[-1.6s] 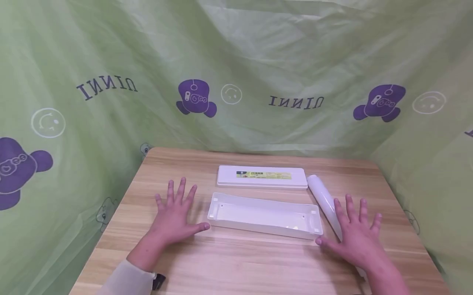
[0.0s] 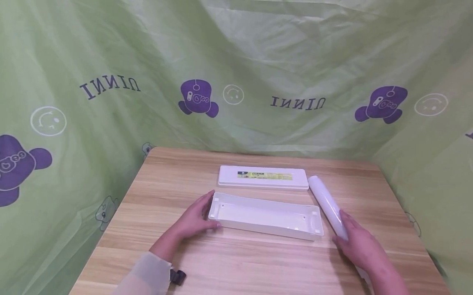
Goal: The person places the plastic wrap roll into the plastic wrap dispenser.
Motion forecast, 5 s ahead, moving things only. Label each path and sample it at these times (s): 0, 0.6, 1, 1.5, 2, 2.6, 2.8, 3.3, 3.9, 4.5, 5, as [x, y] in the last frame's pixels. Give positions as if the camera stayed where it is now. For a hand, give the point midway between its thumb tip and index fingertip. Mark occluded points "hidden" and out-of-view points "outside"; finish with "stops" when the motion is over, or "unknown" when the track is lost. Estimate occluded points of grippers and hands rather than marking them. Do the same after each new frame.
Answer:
white plastic wrap roll: [333, 211] [333, 211] [333, 211] [333, 210] [334, 208] [333, 204] [332, 203] [330, 202] [326, 201] [320, 199] [316, 199]
right hand: [339, 225] [340, 225] [340, 224] [340, 224] [342, 222] [341, 219] [341, 217] [340, 216] [336, 216] [331, 214] [327, 215]

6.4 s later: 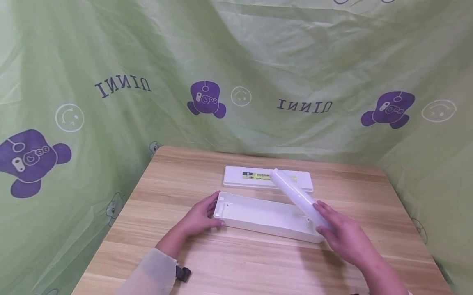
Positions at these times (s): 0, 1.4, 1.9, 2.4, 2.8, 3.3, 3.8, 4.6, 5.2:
white plastic wrap roll: [305, 202] [292, 203] [287, 205] [282, 207] [278, 207] [275, 208] [272, 210] [269, 211] [267, 212]
right hand: [317, 218] [306, 220] [301, 220] [297, 221] [293, 221] [289, 222] [285, 222] [281, 221] [277, 220]

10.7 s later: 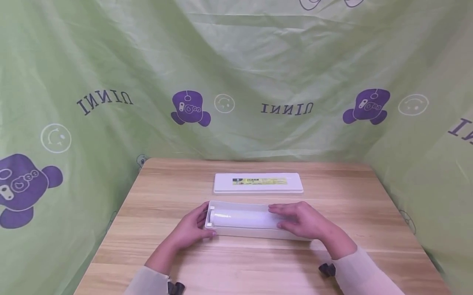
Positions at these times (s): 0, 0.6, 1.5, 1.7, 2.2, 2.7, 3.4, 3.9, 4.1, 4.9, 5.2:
right hand: [274, 220] [279, 219] [285, 220] [285, 220] [290, 220] [294, 219] [299, 218] [303, 217] [304, 218] [307, 219] [307, 221]

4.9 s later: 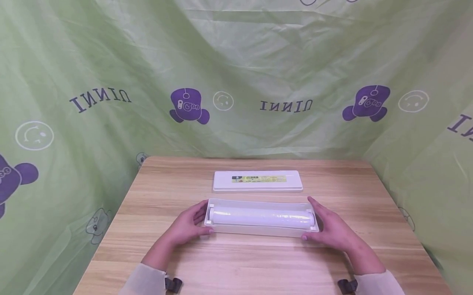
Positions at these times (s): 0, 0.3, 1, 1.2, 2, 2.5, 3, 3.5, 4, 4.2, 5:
left hand: [210, 217] [207, 217] [203, 212] [202, 210] [204, 202] [205, 197] [206, 193] [209, 187] [212, 183] [214, 181] [219, 178]

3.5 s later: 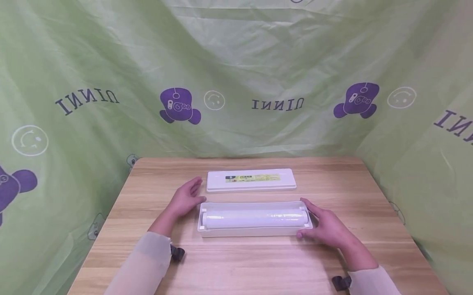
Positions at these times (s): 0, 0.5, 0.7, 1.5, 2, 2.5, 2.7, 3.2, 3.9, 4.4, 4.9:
left hand: [202, 188] [205, 184] [207, 182] [212, 179] [214, 180] [216, 181] [216, 181] [217, 182] stops

